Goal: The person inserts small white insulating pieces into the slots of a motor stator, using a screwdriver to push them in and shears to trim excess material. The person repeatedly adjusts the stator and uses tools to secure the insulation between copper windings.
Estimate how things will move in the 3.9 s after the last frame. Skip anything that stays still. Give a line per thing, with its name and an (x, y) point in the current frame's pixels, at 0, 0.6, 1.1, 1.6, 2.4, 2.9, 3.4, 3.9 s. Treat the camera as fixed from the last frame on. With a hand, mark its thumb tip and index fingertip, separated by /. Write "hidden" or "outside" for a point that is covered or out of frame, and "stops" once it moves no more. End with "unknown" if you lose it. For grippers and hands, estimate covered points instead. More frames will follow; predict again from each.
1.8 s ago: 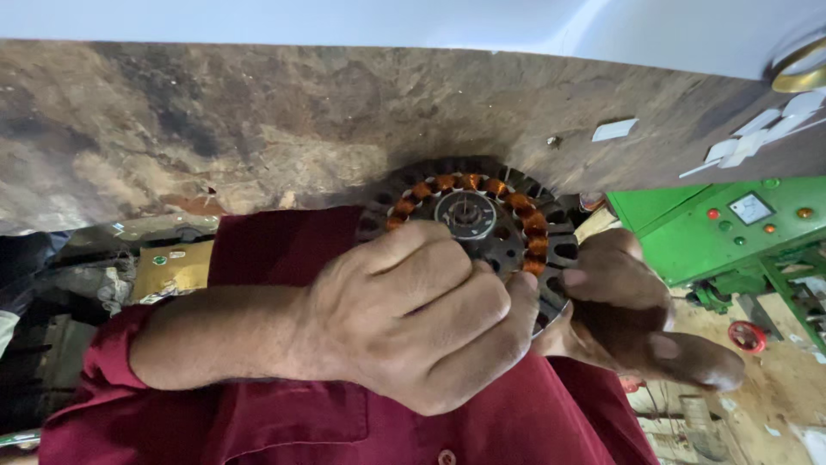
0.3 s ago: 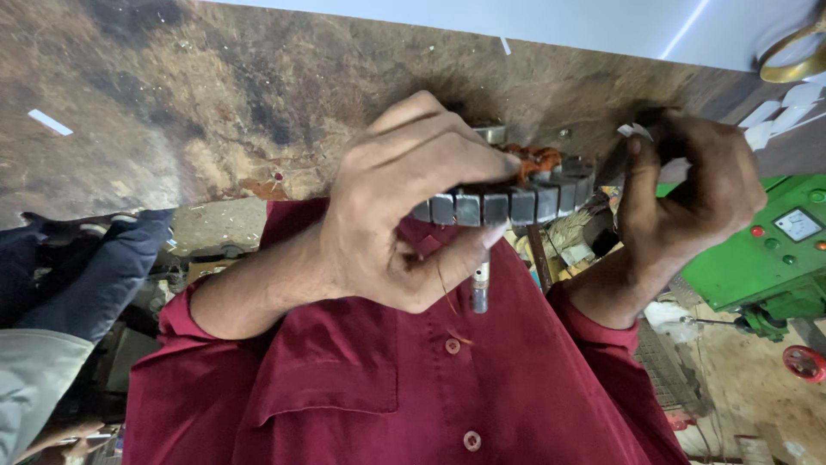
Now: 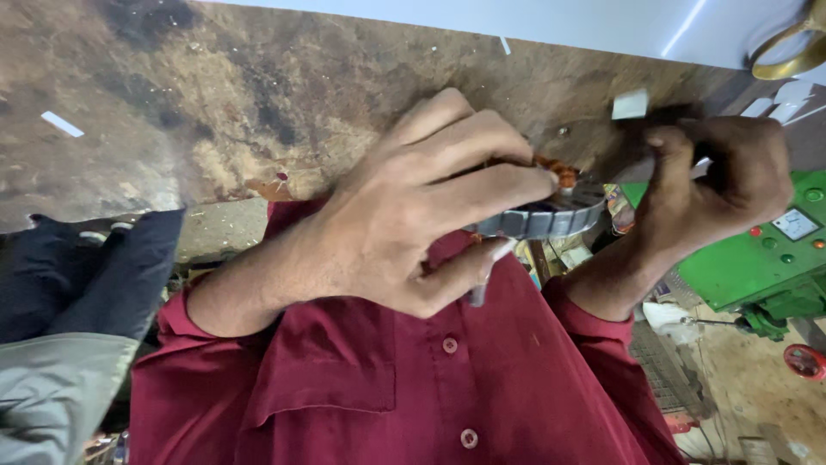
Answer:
motor stator with copper windings and shaft: (523, 207) (511, 184) (611, 171) (598, 148) (613, 147) (595, 132) (572, 136) (551, 138)
small white insulating piece: hidden hidden hidden (635, 180) (621, 199) hidden hidden hidden
left hand: (489, 247)/(536, 187) (497, 301)/(517, 192) (591, 210)/(604, 137) (575, 216)/(574, 116) (611, 171)/(618, 128) (598, 171)/(602, 109) (582, 180)/(593, 96) (572, 190)/(596, 112)
right hand: (687, 113)/(693, 125) (742, 196)/(736, 169) outside/(821, 177) (658, 179)/(655, 196) (613, 209)/(644, 210) (582, 208)/(615, 199) (587, 210)/(614, 198) (647, 177)/(675, 163)

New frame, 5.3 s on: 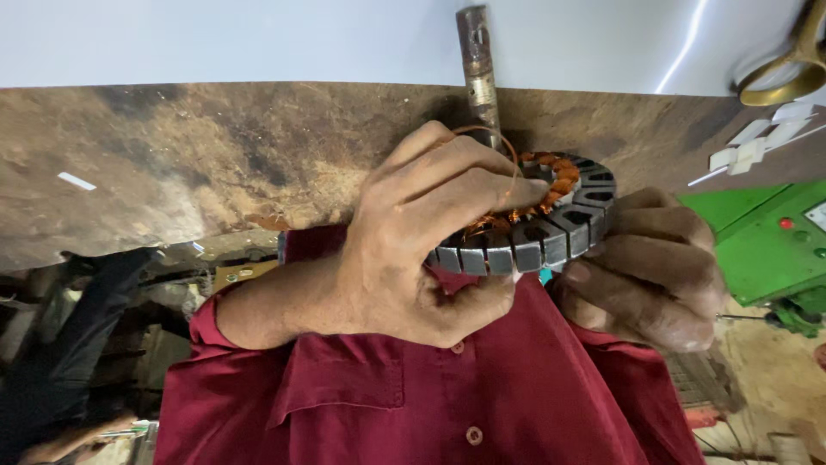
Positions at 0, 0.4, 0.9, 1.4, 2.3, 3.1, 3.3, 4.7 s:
motor stator with copper windings and shaft: (514, 217) (493, 193) (490, 179) (455, 180) (498, 196) (581, 275) (568, 285) (546, 278)
small white insulating piece: hidden hidden hidden hidden hidden (742, 174) (759, 180) (753, 229)
left hand: (492, 275)/(524, 195) (498, 254)/(512, 184) (503, 228)/(508, 150) (496, 247)/(504, 176) (483, 247)/(456, 183) (522, 279)/(486, 193) (500, 289)/(454, 181) (519, 248)/(435, 150)
right hand: (548, 262)/(580, 270) (517, 283)/(546, 277) (527, 254)/(555, 262) (526, 247)/(567, 245) (708, 253)/(749, 255) (733, 173)/(753, 196) (758, 180)/(776, 190) (767, 230)/(795, 221)

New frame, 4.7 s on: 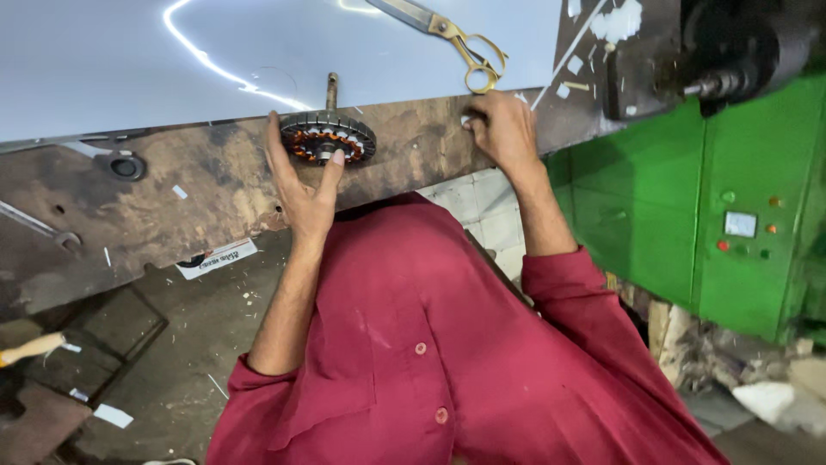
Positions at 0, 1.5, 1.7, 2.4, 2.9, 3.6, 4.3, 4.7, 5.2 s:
motor stator with copper windings and shaft: (327, 137) (264, 120) (264, 120) (264, 120) (264, 120) (264, 120) (302, 134) (275, 114) (259, 106)
large brass-handled shears: (454, 36) (415, 25) (439, 44) (439, 149) (446, 155) (441, 68) stops
small white insulating piece: (466, 121) (398, 105) (384, 89) (390, 85) (397, 90) (426, 147) (408, 134) (347, 148) (350, 148)
left hand: (339, 156)/(270, 117) (390, 113)/(385, 108) (374, 98)/(368, 93) (384, 97)/(377, 89) (390, 97)/(382, 92) (416, 150)/(412, 138) (329, 168)/(308, 134) (322, 161)/(308, 132) (321, 151)/(305, 131)
right hand: (473, 119)/(471, 107) (459, 63)/(448, 29) (443, 80)/(462, 78) (444, 193)/(473, 168) (446, 185)/(474, 171) (441, 149)/(437, 129) (414, 133)/(412, 130) (353, 146)/(356, 144) (351, 144)/(361, 146)

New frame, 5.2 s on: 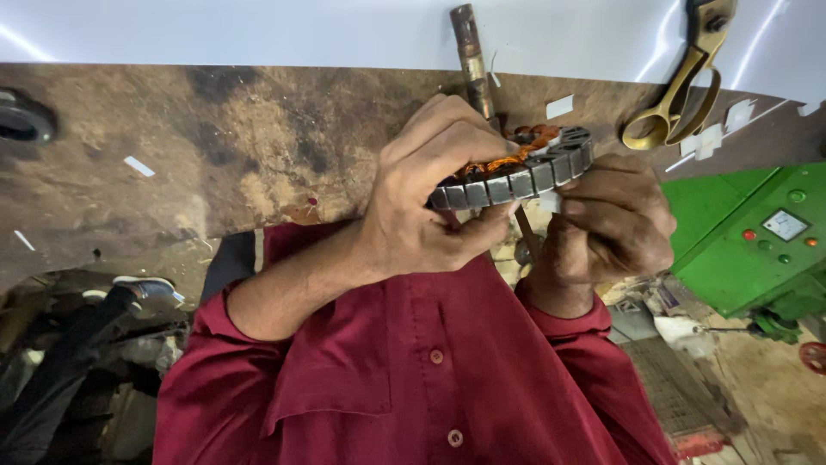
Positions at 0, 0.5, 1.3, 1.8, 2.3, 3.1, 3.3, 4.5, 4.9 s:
motor stator with copper windings and shaft: (508, 174) (464, 127) (477, 120) (492, 115) (482, 107) (479, 101) (478, 98) (464, 85) (473, 67)
left hand: (508, 198)/(506, 160) (508, 190)/(499, 142) (492, 186)/(488, 115) (489, 148)/(495, 118) (495, 135)/(503, 113) (492, 135)/(497, 107) (490, 126)/(496, 110) (487, 116)/(494, 105) (500, 137)/(517, 101)
right hand: (560, 201)/(571, 210) (537, 188)/(564, 195) (550, 197)/(581, 194) (550, 243)/(579, 209) (550, 209)/(581, 190) (539, 217)/(562, 193) (543, 212)/(564, 187) (530, 188)/(560, 173) (546, 175)/(562, 153)

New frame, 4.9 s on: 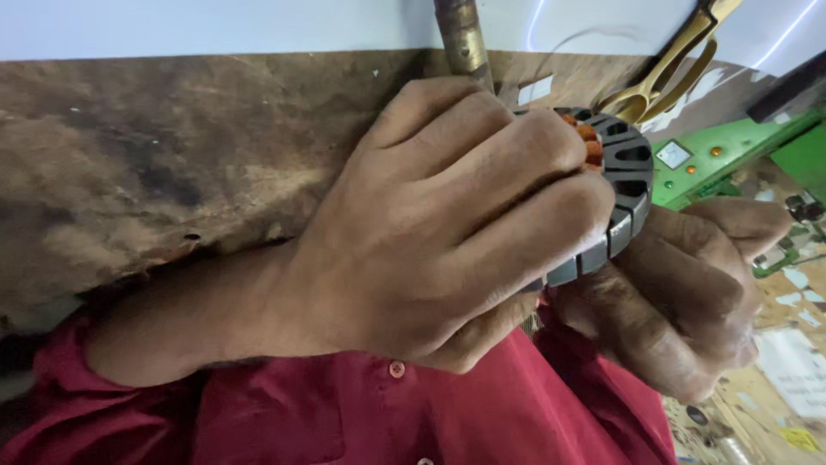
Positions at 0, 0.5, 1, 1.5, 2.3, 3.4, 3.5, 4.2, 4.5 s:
motor stator with copper windings and shaft: (555, 196) (551, 238) (523, 198) (504, 188) (506, 189) (602, 285) (606, 285) (595, 251) (621, 251)
small white insulating piece: (534, 89) (534, 89) (534, 89) (534, 89) (534, 89) (534, 89) (534, 89) (562, 134) hidden
left hand: (535, 250)/(573, 210) (562, 298)/(599, 244) (537, 287)/(569, 203) (511, 243)/(552, 153) (533, 202)/(551, 164) (575, 306)/(635, 266) (570, 310)/(621, 268) (590, 278)/(605, 227) (616, 290)/(640, 216)
right hand: (581, 290)/(615, 273) (596, 292)/(630, 287) (630, 252)/(707, 273) (628, 218)/(732, 247) (763, 297)/(705, 201) (640, 292)/(775, 274) (640, 285)/(764, 264) (573, 208)/(612, 178) (501, 232)/(547, 198)

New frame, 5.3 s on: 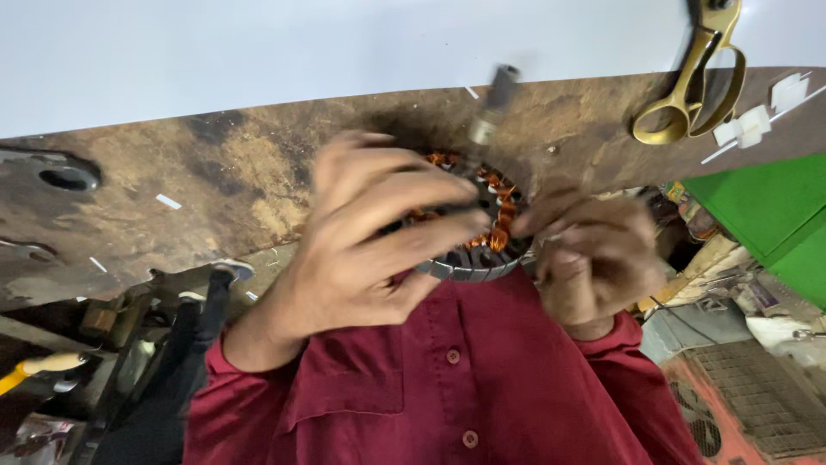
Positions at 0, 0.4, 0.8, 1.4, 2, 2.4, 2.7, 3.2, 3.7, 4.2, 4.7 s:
motor stator with copper windings and shaft: (454, 217) (434, 186) (413, 212) (433, 204) (438, 191) (453, 188) (456, 189) (448, 188) (455, 185) (445, 194) (439, 184)
left hand: (441, 248)/(444, 214) (431, 276)/(419, 199) (444, 266)/(417, 189) (452, 228)/(441, 181) (454, 235)/(435, 174) (450, 238)/(452, 167) (446, 235)/(454, 164) (462, 206)/(450, 171) (440, 197)/(444, 162) (461, 219)/(466, 199) (472, 205)/(472, 194)
right hand: (562, 250)/(557, 245) (526, 346)/(546, 331) (510, 249)/(514, 247) (471, 234)/(483, 222) (496, 225)/(506, 239) (475, 250)/(508, 238) (483, 262)/(509, 247) (479, 243)/(509, 241) (473, 252)/(485, 244) (506, 269)/(536, 249) (595, 242)/(626, 246)

